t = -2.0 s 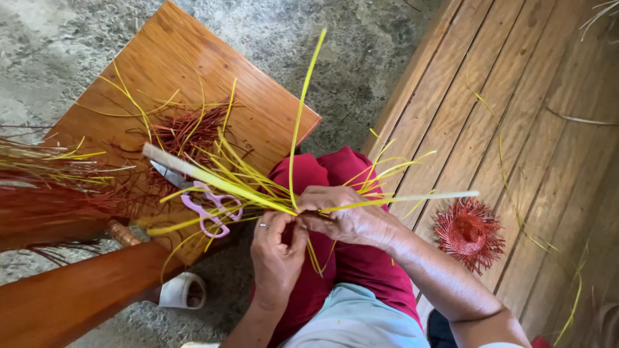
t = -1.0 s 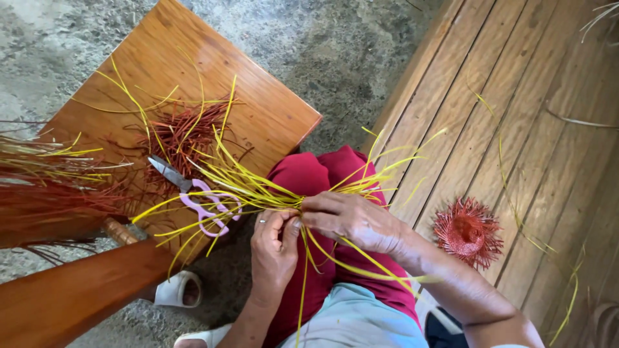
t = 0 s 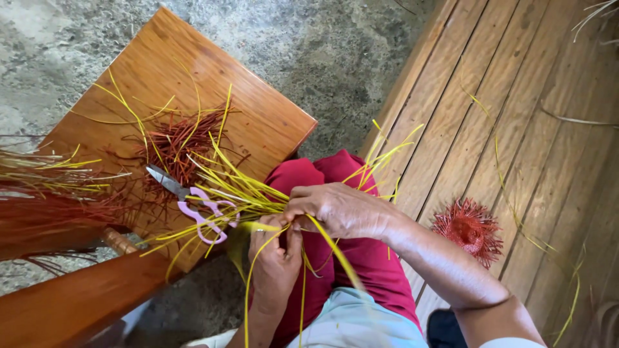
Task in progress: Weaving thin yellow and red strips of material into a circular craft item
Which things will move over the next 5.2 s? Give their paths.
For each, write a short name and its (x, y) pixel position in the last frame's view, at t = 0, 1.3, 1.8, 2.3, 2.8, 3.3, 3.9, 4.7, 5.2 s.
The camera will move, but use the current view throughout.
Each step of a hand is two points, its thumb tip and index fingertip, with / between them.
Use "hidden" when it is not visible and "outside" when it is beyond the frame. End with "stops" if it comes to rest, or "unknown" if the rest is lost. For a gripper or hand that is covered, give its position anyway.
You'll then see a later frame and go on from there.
bundle of yellow weaving strips: (289, 213) (293, 215) (303, 214) (303, 214) (303, 211) (306, 213) (302, 214) stops
right hand: (299, 228)/(294, 222) (305, 226)/(294, 215) (311, 225)/(310, 213) (315, 224)/(313, 213) (315, 244)/(309, 221) (319, 233)/(312, 216) (316, 219)/(308, 214) (312, 219)/(305, 213) (314, 218)/(301, 215)

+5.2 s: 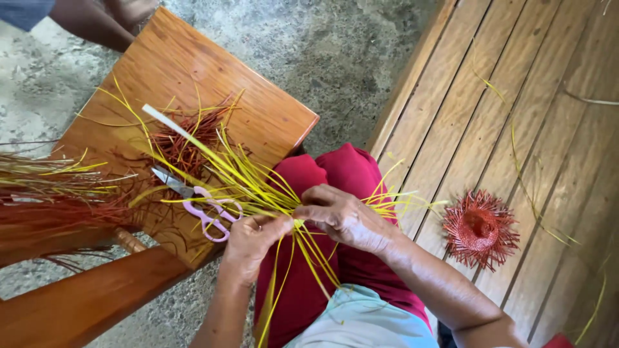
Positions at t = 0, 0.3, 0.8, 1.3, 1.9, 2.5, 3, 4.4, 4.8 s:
bundle of yellow weaving strips: (295, 217) (295, 217) (290, 216) (285, 216) (286, 217) (284, 222) (286, 221) stops
left hand: (288, 223)/(287, 223) (285, 230)/(286, 221) (290, 229)/(288, 221) (292, 226)/(289, 222) (284, 230)/(283, 226) (273, 242)/(272, 225) (292, 235)/(283, 230) (292, 232)/(290, 224) (294, 237)/(290, 222)
right hand: (307, 216)/(294, 214) (312, 222)/(300, 212) (308, 234)/(290, 223) (298, 235)/(285, 224) (295, 228)/(287, 224) (297, 232)/(289, 227) (297, 234)/(288, 226) (308, 235)/(290, 225) (295, 227)/(290, 215)

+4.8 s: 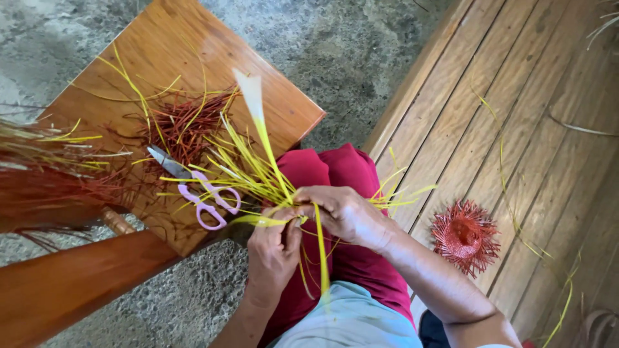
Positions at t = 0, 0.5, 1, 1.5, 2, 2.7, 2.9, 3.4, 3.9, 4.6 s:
bundle of yellow weaving strips: (293, 206) (301, 210) (302, 211) (297, 211) (302, 212) (299, 215) (300, 217) (299, 214) (294, 214) (295, 223)
left hand: (297, 227)/(296, 212) (292, 223)/(291, 218) (296, 225)/(294, 220) (296, 229)/(295, 219) (295, 225)/(292, 217) (299, 228)/(292, 224) (300, 230)/(294, 224) (299, 228)/(289, 219) (287, 212)/(287, 224) (282, 235)/(283, 226)
right hand: (303, 217)/(299, 204) (316, 243)/(305, 231) (317, 235)/(308, 224) (309, 223)/(297, 209) (311, 235)/(312, 230) (311, 222)/(305, 213) (311, 223)/(305, 215) (309, 221)/(302, 212) (310, 222)/(298, 219) (309, 237)/(301, 220)

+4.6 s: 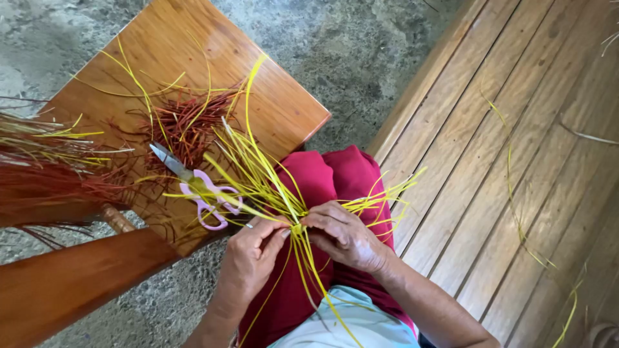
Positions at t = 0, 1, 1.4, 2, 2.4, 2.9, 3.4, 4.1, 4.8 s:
left hand: (284, 236)/(285, 227) (293, 241)/(293, 230) (296, 242)/(291, 231) (288, 234)/(293, 228) (297, 241)/(291, 229) stops
right hand: (311, 239)/(304, 221) (304, 232)/(301, 224) (303, 238)/(292, 225) (308, 236)/(303, 230) (308, 239)/(303, 227) (304, 246)/(297, 236) (314, 255)/(304, 243) (310, 245)/(296, 228) (314, 254)/(307, 245)

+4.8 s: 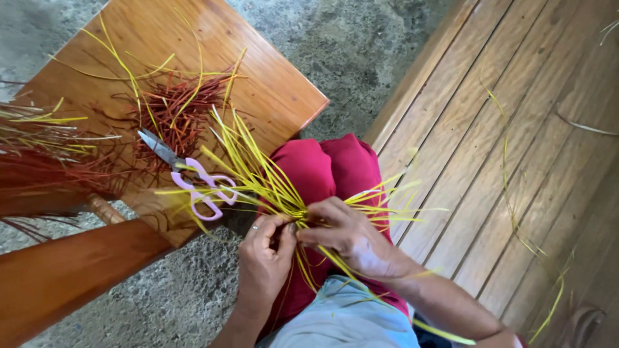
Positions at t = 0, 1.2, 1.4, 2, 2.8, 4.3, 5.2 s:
right hand: (310, 245)/(303, 236) (297, 226)/(299, 212) (308, 228)/(309, 219) (307, 245)/(303, 228) (307, 226)/(298, 217) (314, 231)/(299, 211) (312, 239)/(301, 230)

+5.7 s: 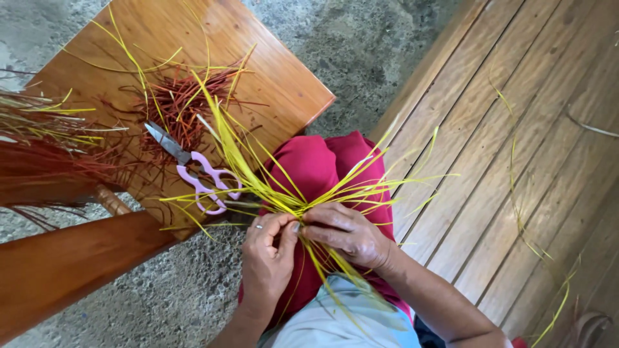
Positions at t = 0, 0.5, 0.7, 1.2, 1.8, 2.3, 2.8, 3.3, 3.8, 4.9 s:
right hand: (315, 242)/(304, 229) (308, 230)/(297, 219) (306, 232)/(302, 215) (318, 241)/(306, 228) (307, 229)/(305, 216) (312, 243)/(308, 229) (312, 228)/(306, 219) (308, 223)/(304, 217) (315, 233)/(301, 219) (307, 223)/(308, 214)

